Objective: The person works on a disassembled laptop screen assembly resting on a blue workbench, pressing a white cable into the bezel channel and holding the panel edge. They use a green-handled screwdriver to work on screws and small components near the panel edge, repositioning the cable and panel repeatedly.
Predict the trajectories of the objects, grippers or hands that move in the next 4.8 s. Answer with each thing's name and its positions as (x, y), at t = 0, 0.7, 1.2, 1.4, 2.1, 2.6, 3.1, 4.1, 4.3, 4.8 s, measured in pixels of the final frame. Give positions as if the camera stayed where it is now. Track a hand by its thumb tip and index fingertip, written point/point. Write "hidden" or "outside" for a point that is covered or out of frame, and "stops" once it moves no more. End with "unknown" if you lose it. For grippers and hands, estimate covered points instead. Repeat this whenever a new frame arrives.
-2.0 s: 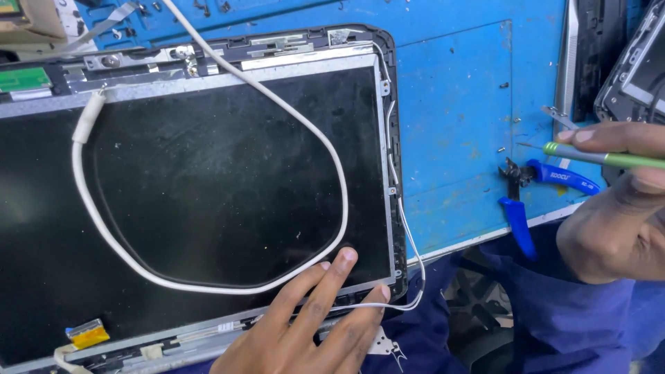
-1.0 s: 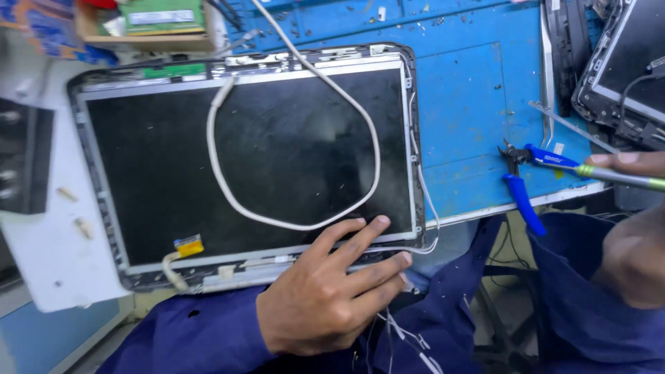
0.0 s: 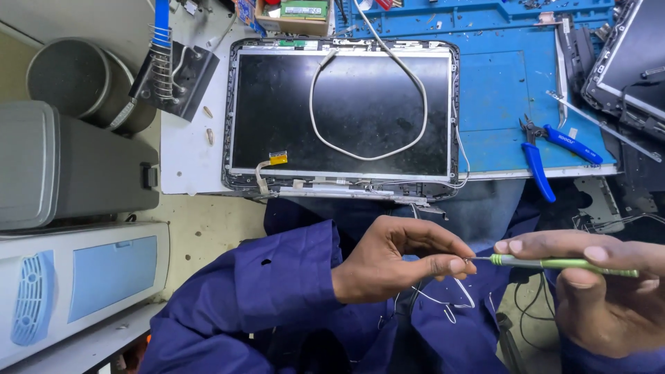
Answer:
green-handled screwdriver: (551, 264) (549, 274) (530, 283) (532, 286) (538, 288) (530, 293) (546, 315) (500, 162) (498, 162) (493, 164)
tiny silver screw: (467, 260) (464, 260) (460, 265) (462, 267) (466, 263) (462, 259) (468, 280) (456, 165) stops
left hand: (464, 266)/(472, 255) (462, 263)/(466, 260) (458, 268)/(453, 264) (460, 270)/(449, 269) (465, 269)/(465, 256) (461, 262)/(461, 251) (457, 255)/(461, 232) (450, 228)/(439, 172) stops
right hand: (576, 271)/(572, 250) (587, 287)/(583, 264) (566, 299)/(568, 278) (562, 302)/(564, 281) (575, 322)/(575, 285) (542, 323)/(508, 266) (565, 332)/(515, 278) (495, 165)/(517, 135) (493, 163)/(512, 134) (492, 167)/(507, 142)

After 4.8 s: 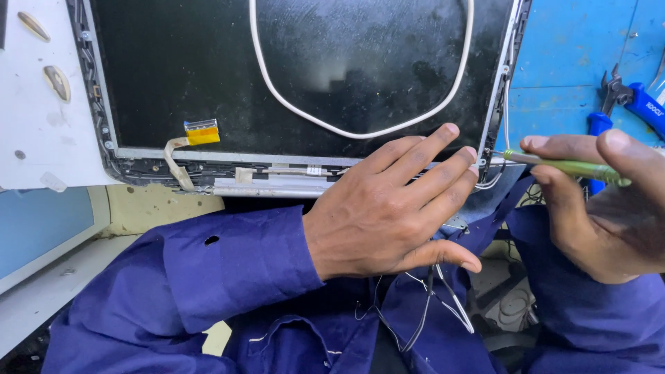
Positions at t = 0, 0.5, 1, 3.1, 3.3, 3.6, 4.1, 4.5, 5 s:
green-handled screwdriver: (556, 164) (544, 162) (547, 158) hidden hidden (611, 179) outside outside outside
tiny silver screw: hidden hidden hidden hidden hidden hidden (635, 41) (638, 38) (627, 69)
left hand: (481, 274)/(469, 172) (479, 274)/(470, 172) (477, 278)/(470, 170) (487, 218)/(462, 154) (490, 183)/(463, 158) (481, 198)/(456, 171) (456, 223)/(452, 181) (459, 217)/(456, 179) (461, 212)/(453, 176)
right hand: (545, 161)/(602, 141) (523, 169)/(577, 135) (517, 160)/(580, 129) unknown

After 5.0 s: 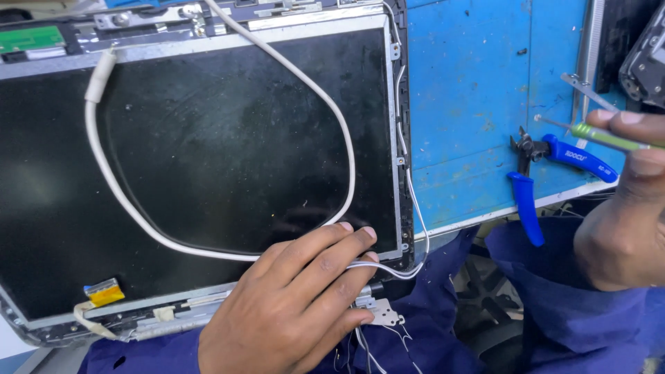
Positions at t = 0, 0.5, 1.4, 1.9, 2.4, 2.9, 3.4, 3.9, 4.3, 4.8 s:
green-handled screwdriver: (615, 140) outside outside outside (510, 329) (482, 284) (469, 283) (463, 281) (456, 286) (450, 296)
tiny silver screw: (537, 117) (422, 365) (391, 367) outside (419, 287) hidden hidden hidden hidden hidden
thin white antenna cable: (421, 267) (421, 267) (421, 267) (421, 267) (421, 267) (427, 265) (426, 264) (435, 262) stops
left hand: (378, 315)/(369, 270) outside outside outside outside/(372, 283) outside/(368, 270) outside/(366, 270) (355, 318)/(369, 276) (368, 283)/(374, 265) (371, 283)/(364, 265)
right hand: (605, 160)/(617, 132) outside/(501, 362) outside/(459, 341) outside (499, 323)/(533, 316) (471, 275)/(522, 254) (459, 274)/(506, 278) (452, 273)/(493, 285) (448, 274)/(482, 283) (442, 307)/(469, 279)

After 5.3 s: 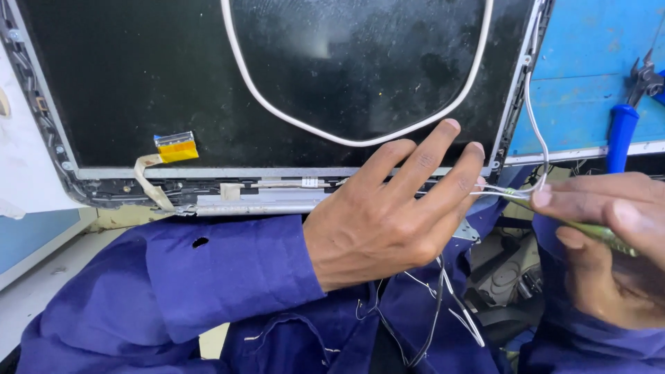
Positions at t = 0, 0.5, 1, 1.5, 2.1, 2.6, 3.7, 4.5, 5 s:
green-handled screwdriver: (561, 217) (589, 223) (583, 200) (555, 181) (557, 187) (557, 176) (523, 214) (522, 205) (522, 206)
thin white antenna cable: (539, 184) (541, 184) (546, 177) (545, 174) (546, 172) (539, 176) (542, 174) (540, 182) (542, 182)
left hand: (478, 191)/(467, 174) (482, 176)/(474, 172) (481, 169)/(480, 162) (480, 170)/(481, 160) (469, 170)/(482, 158) (461, 181)/(476, 164) (467, 179)/(479, 165) (470, 185)/(480, 158) (470, 182)/(478, 156)
right hand: (573, 228)/(614, 213) (597, 233)/(605, 214) (573, 187)/(614, 192) (608, 197)/(608, 202) (577, 203)/(571, 186) (555, 194)/(566, 176) (561, 255)/(540, 204) (553, 220)/(545, 203) (543, 221)/(543, 209)

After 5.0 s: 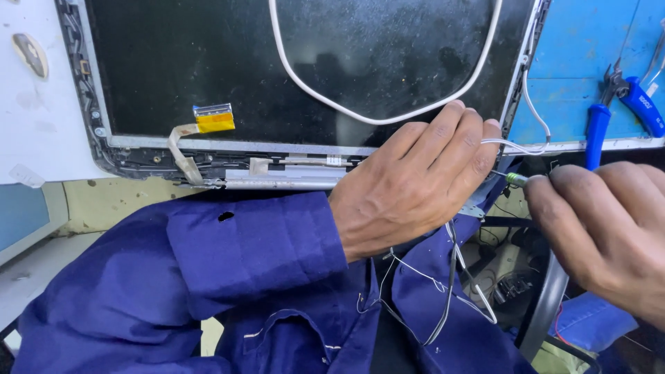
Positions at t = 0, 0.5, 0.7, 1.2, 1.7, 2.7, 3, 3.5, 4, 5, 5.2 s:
green-handled screwdriver: (521, 181) (520, 182) (527, 184) (522, 182) (497, 191) (491, 187) (499, 189) (541, 152) (540, 152) (543, 143) (536, 147)
thin white antenna cable: (544, 149) (543, 148) (544, 149) (532, 169) (524, 170) (518, 172) (521, 173) (545, 145) (543, 144) (553, 131) (550, 139)
left hand: (482, 148)/(488, 125) (477, 152)/(488, 125) (478, 152)/(488, 126) (468, 157)/(446, 179) (453, 164)/(441, 176) (443, 161)/(435, 184) (452, 161)/(438, 188) (476, 152)/(476, 141) (483, 149)/(474, 143) stops
right hand: (541, 192)/(539, 183) (542, 188)/(546, 178) (525, 188)/(568, 212) (527, 192)/(548, 188) (520, 208)/(511, 188) (504, 191)/(530, 207) (522, 205)/(524, 196) (538, 183)/(552, 156) (566, 159)/(552, 156) (560, 148)/(573, 151) (565, 151)/(567, 151)

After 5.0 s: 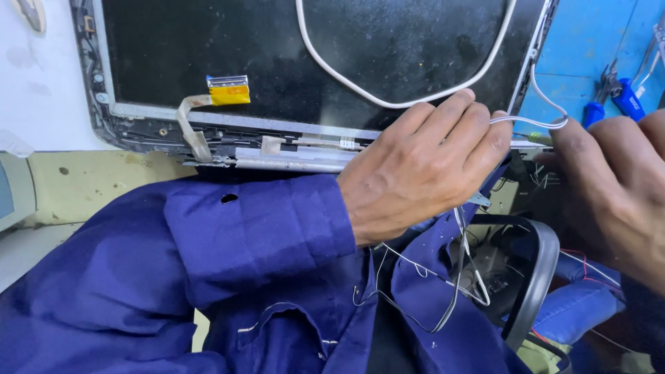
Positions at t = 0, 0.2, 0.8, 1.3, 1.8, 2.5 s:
green-handled screwdriver: (542, 140) (538, 143) (539, 142) (558, 167) (528, 175) outside
thin white antenna cable: (564, 123) (561, 130) (563, 126) (551, 163) (524, 163) (547, 165)
left hand: (492, 136)/(492, 128) (497, 137)/(491, 131) (490, 138)/(494, 127) (474, 149)/(466, 164) (472, 149)/(456, 153) (497, 158)/(473, 156)
right hand: (559, 145)/(570, 148) (565, 146)/(566, 148) (558, 150)/(561, 146) (563, 186)/(572, 176) (550, 183)/(541, 173) (642, 177)/(654, 179)

